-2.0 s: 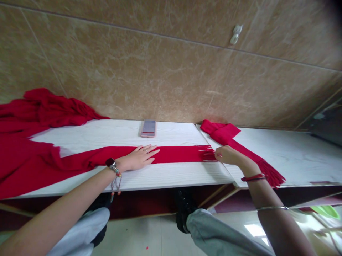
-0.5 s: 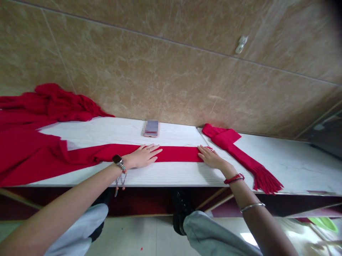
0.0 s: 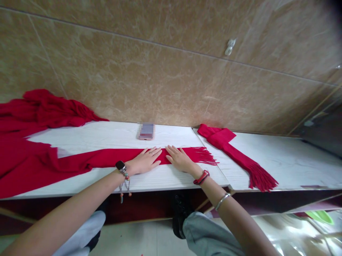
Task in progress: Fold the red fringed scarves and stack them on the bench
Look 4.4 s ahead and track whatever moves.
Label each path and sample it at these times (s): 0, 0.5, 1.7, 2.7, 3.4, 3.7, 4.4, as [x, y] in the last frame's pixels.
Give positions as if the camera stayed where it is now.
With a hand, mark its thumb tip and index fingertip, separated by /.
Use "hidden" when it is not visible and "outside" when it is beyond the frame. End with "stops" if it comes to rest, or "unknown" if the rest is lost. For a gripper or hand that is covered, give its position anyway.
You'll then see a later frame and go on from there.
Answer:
red fringed scarf: [110, 157] [111, 158] [116, 159] [117, 158] [110, 161] [109, 162] [105, 161]
left hand: [161, 162]/[163, 152] [161, 162]/[162, 152] [107, 169]/[118, 154] [83, 157]/[94, 154] [10, 153]/[17, 138] outside [41, 148]/[54, 146]

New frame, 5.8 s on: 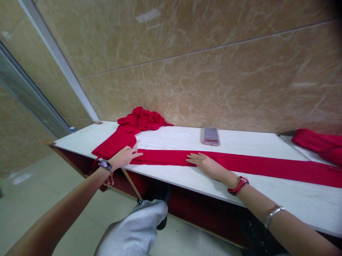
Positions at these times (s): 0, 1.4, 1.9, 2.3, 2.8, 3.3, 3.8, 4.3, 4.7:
red fringed scarf: [176, 158] [190, 159] [191, 157] [188, 156] [182, 154] [185, 155] [188, 154] [186, 154] [188, 156]
left hand: [132, 156]/[143, 155] [188, 160]/[190, 152] [201, 157]/[201, 149] [208, 167]/[208, 155] [217, 158]/[211, 153] [229, 158]/[228, 150] [220, 161]/[221, 154] [222, 161]/[223, 154] [232, 160]/[232, 153]
right hand: [196, 163]/[185, 161] [205, 166]/[199, 157] [224, 161]/[216, 154] [229, 167]/[221, 156] [265, 166]/[255, 161] [288, 169]/[273, 163] [257, 165]/[251, 153] [312, 170]/[300, 162] [280, 173]/[260, 165]

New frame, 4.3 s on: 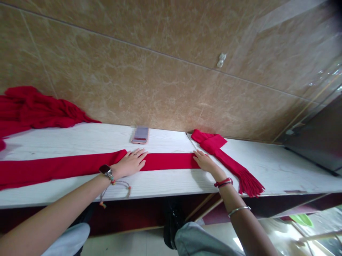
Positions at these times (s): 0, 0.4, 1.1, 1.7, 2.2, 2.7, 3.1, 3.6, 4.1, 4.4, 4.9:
left hand: [144, 162]/[148, 154] [152, 159]/[154, 152] [159, 156]/[171, 153] [163, 156]/[166, 156] [159, 153]/[163, 154] [161, 160]/[177, 158] [162, 152]/[165, 154] [159, 150]/[160, 153] [160, 154]/[161, 156] [162, 162]/[165, 163] [157, 158]/[168, 159]
right hand: [195, 158]/[192, 153] [179, 163]/[171, 160] [189, 154]/[184, 152] [191, 157]/[187, 154] [194, 153]/[191, 153] [200, 154]/[195, 154] [203, 152]/[200, 154] [197, 164]/[193, 156] [202, 159]/[201, 159] [199, 163]/[195, 163] [202, 155]/[193, 152]

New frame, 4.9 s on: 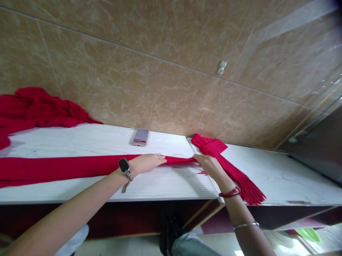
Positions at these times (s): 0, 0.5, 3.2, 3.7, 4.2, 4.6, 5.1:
left hand: [155, 160]/[167, 162] [144, 172]/[165, 167] unknown
right hand: [202, 159]/[193, 156] [207, 157]/[199, 153] [181, 155]/[178, 156] [196, 158]/[195, 161] unknown

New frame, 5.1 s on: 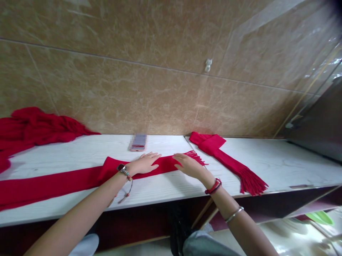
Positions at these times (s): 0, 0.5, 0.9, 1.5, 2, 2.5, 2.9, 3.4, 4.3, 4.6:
red fringed scarf: [111, 169] [112, 167] [111, 167] [111, 168] [113, 168] [108, 173] [114, 173] [109, 174] [119, 167] [115, 166]
left hand: [158, 166]/[161, 157] [163, 159]/[163, 159] [162, 158]/[162, 158] [161, 157]/[163, 157] [161, 156]/[163, 157] [173, 137]/[176, 136] [186, 138]/[188, 138] [182, 135]/[184, 136] [177, 167]/[184, 155] [159, 166]/[176, 162]
right hand: [177, 164]/[174, 158] [175, 167]/[172, 167] [170, 167]/[170, 168] [166, 166]/[162, 165] [170, 164]/[168, 166] [182, 149]/[174, 140] [192, 146]/[184, 140] [195, 145]/[187, 139] [199, 155]/[196, 152] [200, 158]/[196, 155]

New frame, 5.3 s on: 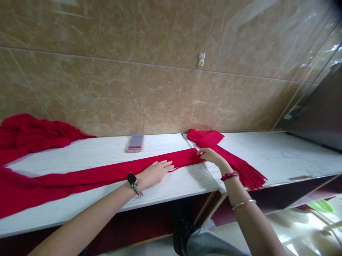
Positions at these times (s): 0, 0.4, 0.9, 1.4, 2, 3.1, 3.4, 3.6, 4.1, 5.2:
red fringed scarf: [112, 173] [113, 172] [112, 172] [108, 172] [96, 177] [98, 180] [99, 180] [98, 181] [97, 182] [92, 186]
left hand: [162, 172]/[174, 168] [173, 170]/[178, 165] [157, 172]/[169, 171] [149, 173]/[153, 163] [113, 177]/[117, 166] [82, 186]/[93, 187] [81, 189]/[91, 190] [80, 185]/[91, 188] [69, 190]/[84, 187] [63, 200]/[73, 199]
right hand: [202, 157]/[197, 156] [195, 154]/[190, 150] [181, 159]/[177, 153] [176, 162]/[171, 159] [128, 176]/[124, 168] [124, 179]/[118, 179] [126, 180]/[117, 180] [125, 179]/[118, 178] [126, 181]/[116, 181] [117, 188]/[107, 188]

